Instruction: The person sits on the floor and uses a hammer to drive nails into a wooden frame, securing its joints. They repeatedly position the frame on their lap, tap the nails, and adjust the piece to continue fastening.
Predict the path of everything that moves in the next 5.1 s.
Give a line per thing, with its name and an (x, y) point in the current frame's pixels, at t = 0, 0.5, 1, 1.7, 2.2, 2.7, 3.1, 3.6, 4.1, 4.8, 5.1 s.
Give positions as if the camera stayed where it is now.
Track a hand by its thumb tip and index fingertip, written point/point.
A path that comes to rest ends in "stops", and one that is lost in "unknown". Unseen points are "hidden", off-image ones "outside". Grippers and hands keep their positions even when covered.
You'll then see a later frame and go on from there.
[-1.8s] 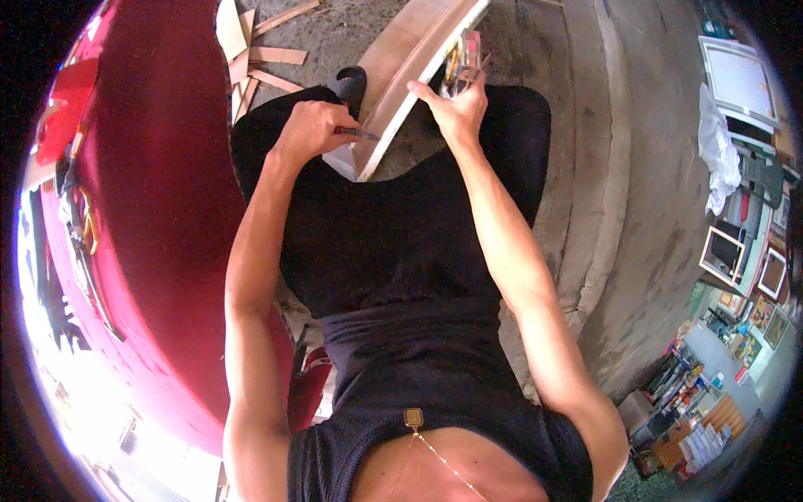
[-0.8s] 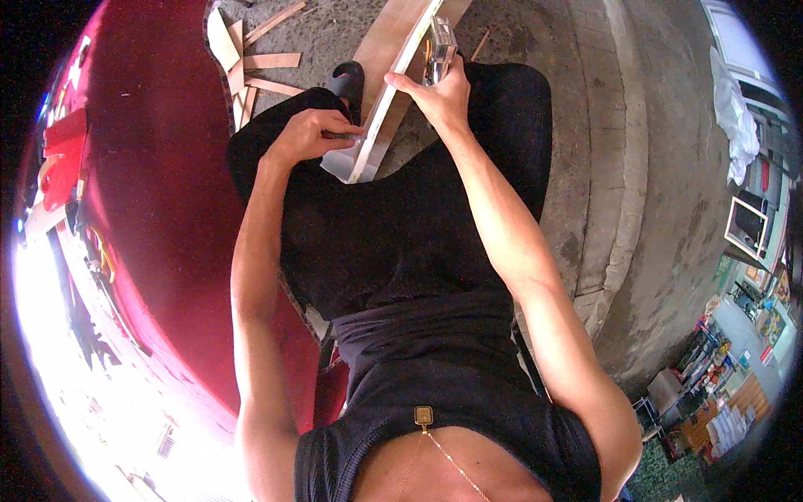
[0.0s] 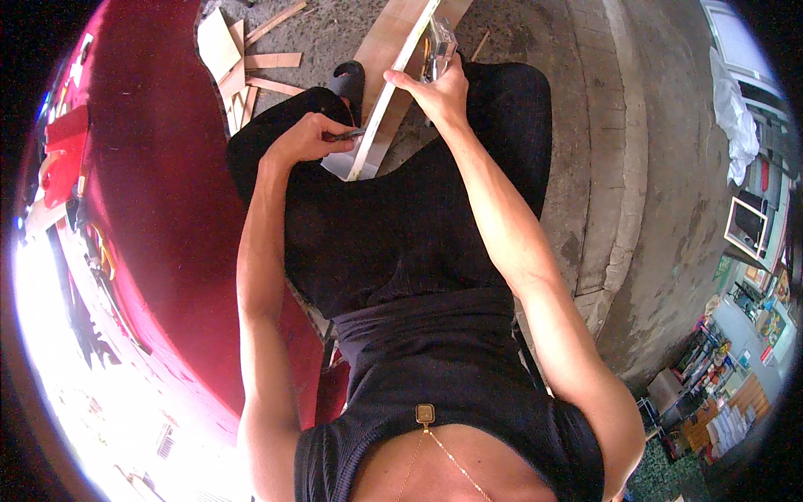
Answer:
metal staple gun: (439, 49) (441, 50) (441, 49) (441, 49) (438, 48) (438, 49) (442, 50) (403, 123) (406, 152) (409, 154) (413, 154)
thin dark metal tool: (343, 136) (343, 139) (345, 140) (346, 134) (350, 137) (350, 136) (352, 136) (367, 136) (377, 134) stops
left hand: (350, 147)/(353, 137) (349, 152)/(357, 140) (347, 155)/(361, 139) (334, 141)/(332, 130) (330, 140)/(323, 125) (333, 142)/(330, 130) (347, 144)/(341, 134) (362, 146)/(356, 135) (370, 148)/(365, 134) stops
right hand: (385, 76)/(433, 51) (387, 77)/(433, 52) (387, 78)/(434, 53) (387, 77)/(433, 52) (386, 77)/(432, 48) (384, 76)/(432, 51) (388, 72)/(434, 49) (412, 154)/(428, 142) (414, 176)/(431, 163) stops

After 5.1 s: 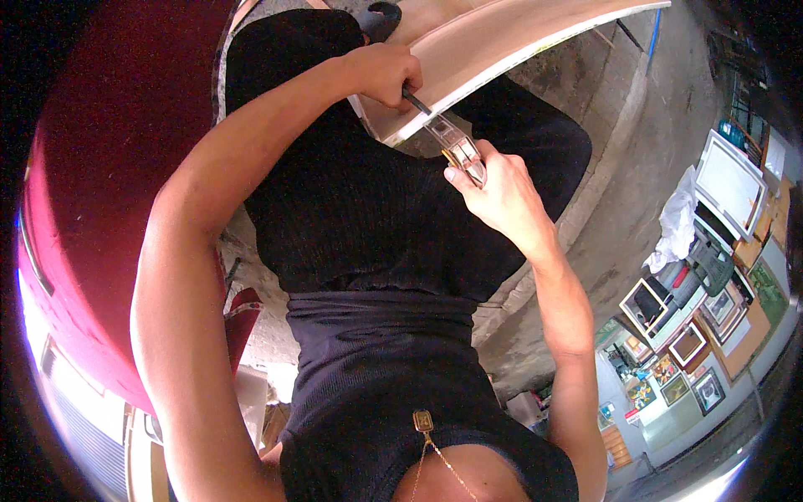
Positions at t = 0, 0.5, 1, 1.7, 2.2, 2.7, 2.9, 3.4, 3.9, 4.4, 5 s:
wooden frame panel: (489, 56) (487, 57) (507, 41) (496, 34) (496, 43) (503, 51) (495, 51) (490, 55) (492, 53) (490, 55) (476, 51)
metal staple gun: (458, 148) (457, 148) (456, 142) (555, 80) (543, 70) (553, 67) (547, 64) (541, 59) (535, 55) stops
thin dark metal tool: (417, 102) (417, 104) (419, 97) (413, 91) (408, 95) (413, 78) (407, 79) (403, 87) (413, 87) (417, 91) (390, 77)
left hand: (397, 108)/(400, 93) (399, 110)/(403, 96) (403, 106)/(400, 92) (402, 102)/(398, 88) (400, 102)/(400, 87) (405, 85)/(404, 74) (404, 89)/(399, 75) (387, 91)/(376, 72) (399, 78)/(399, 59) (399, 67)/(392, 65) (372, 67)/(375, 62)
right hand: (452, 170)/(473, 165) (450, 168)/(467, 162) (448, 169)/(472, 166) (500, 96)/(532, 90) (486, 66)/(530, 65) (503, 54)/(535, 62) (499, 52)/(530, 58) (495, 49)/(527, 55) (490, 47)/(519, 55) stops

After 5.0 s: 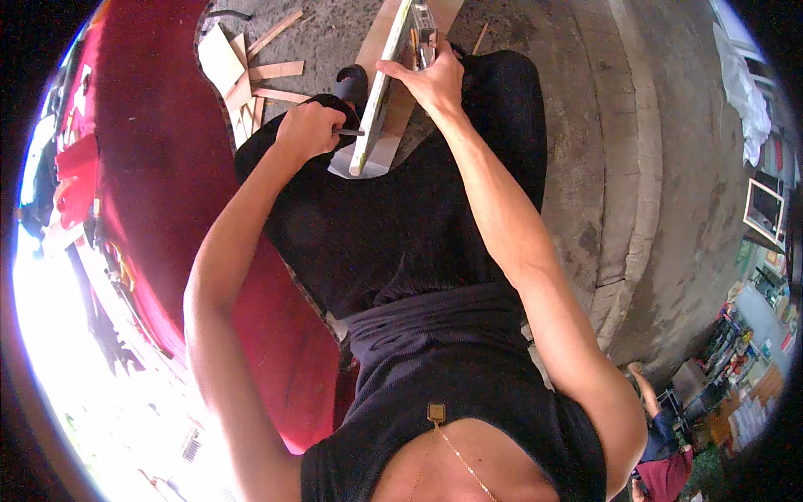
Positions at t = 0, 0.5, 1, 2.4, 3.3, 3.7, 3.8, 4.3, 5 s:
wooden frame panel: (386, 69) (374, 74) (384, 81) (391, 72) (393, 43) (391, 47) (390, 48) (382, 59) (380, 74)
metal staple gun: (423, 35) (431, 55) (395, 144) (413, 139) (389, 136) (395, 121) (405, 76) (427, 59) (415, 63)
thin dark metal tool: (350, 132) (344, 130) (364, 130) (382, 124) (375, 120) (373, 121) (374, 120) (361, 124) (344, 132)
left hand: (331, 134)/(332, 129) (339, 134)/(337, 127) (360, 138)/(354, 128) (368, 137)/(367, 123) (370, 131)/(365, 123) (368, 134)/(363, 123) (368, 133)/(364, 122) (357, 131)/(349, 125) (332, 144)/(325, 134)
right hand: (379, 66)/(419, 44) (392, 86)/(411, 79) (404, 165)/(426, 156) (407, 163)/(432, 152) (388, 162)/(426, 154) (384, 148)/(421, 131) (381, 118)/(418, 97) (385, 88)/(421, 64) (370, 94)/(410, 68)

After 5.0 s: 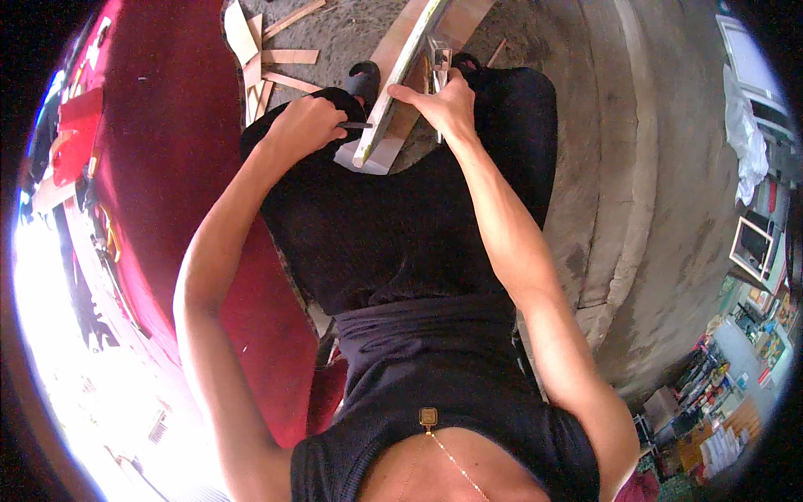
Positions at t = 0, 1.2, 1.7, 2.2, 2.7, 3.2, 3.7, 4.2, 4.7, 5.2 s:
wooden frame panel: (401, 73) (397, 77) (396, 80) (396, 83) (402, 88) (405, 81) (406, 78) (404, 77) (419, 35) (426, 29)
metal staple gun: (438, 68) (430, 64) (432, 66) (439, 68) (462, 62) (407, 158) (407, 156) (416, 154) (405, 148) (394, 142)
thin dark metal tool: (356, 125) (348, 135) (347, 136) (356, 140) (369, 139) (383, 136) (388, 136) (388, 136) (388, 127) (380, 125)
left hand: (343, 136)/(336, 125) (327, 136)/(319, 129) (338, 136)/(335, 129) (353, 144)/(356, 134) (368, 146)/(368, 137) (369, 144)/(373, 132) (375, 143)/(375, 132) (376, 141)/(376, 133) (380, 138)/(377, 128) (380, 134)/(374, 125)
right hand: (390, 91)/(431, 72) (385, 93)/(429, 73) (386, 95)/(424, 75) (389, 97)/(428, 77) (416, 91)/(437, 92) (413, 176)/(437, 170) (410, 174)/(434, 168) (416, 172)/(434, 162) (404, 169)/(429, 159) (389, 162)/(427, 159)

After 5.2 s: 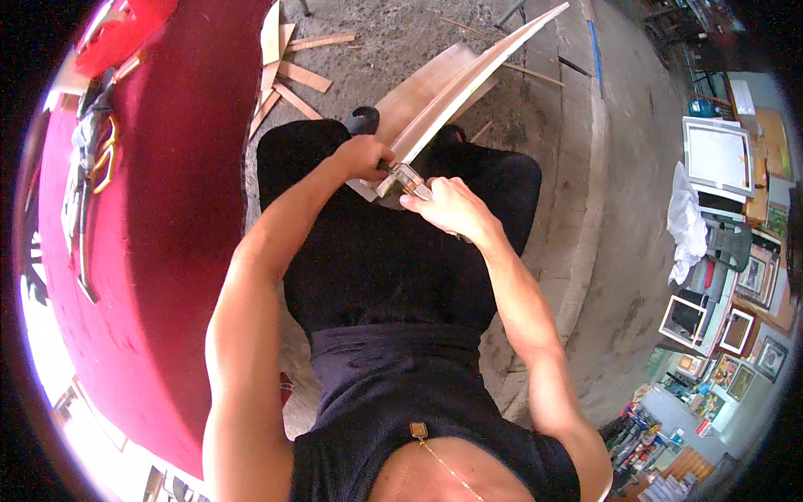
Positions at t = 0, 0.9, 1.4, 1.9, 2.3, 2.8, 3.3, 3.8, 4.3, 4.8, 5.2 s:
metal staple gun: (413, 183) (467, 145) (452, 149) (451, 146) stops
right hand: (406, 198)/(433, 206) (430, 138)/(448, 129) (427, 135)/(428, 138) stops

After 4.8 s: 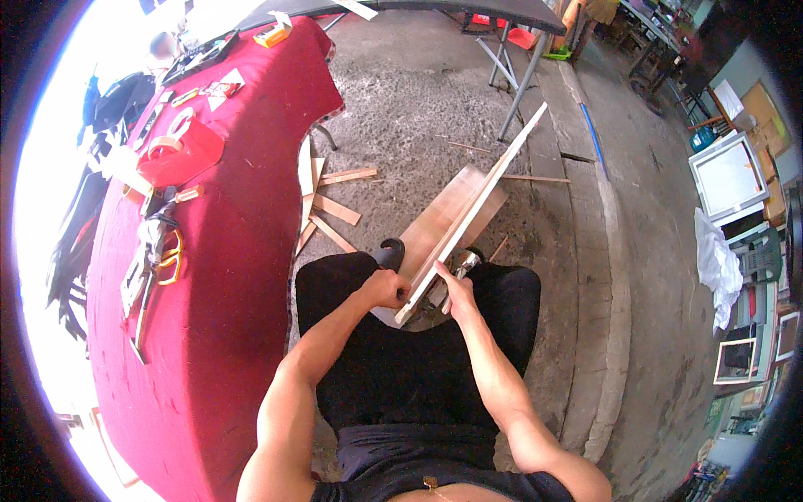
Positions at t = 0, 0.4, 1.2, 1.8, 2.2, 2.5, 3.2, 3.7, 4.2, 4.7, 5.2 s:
wooden frame panel: (463, 222) (462, 222) (462, 221) (463, 223) (463, 222) (465, 220) (465, 217) (465, 217) (460, 229) (441, 248) (431, 253)
thin dark metal tool: (403, 295) (402, 295) (401, 295) (400, 295) (399, 296) (400, 298) (397, 295) (397, 296) (398, 296) (385, 295) (381, 294)
left hand: (400, 301)/(399, 296) (400, 301)/(399, 296) (400, 302)/(399, 296) (398, 302)/(399, 296) (398, 304)/(399, 297) (399, 303)/(399, 297) (399, 303)/(398, 295) (399, 303)/(399, 296) (396, 300)/(396, 295) (378, 301)/(378, 290) (375, 297)/(382, 288)

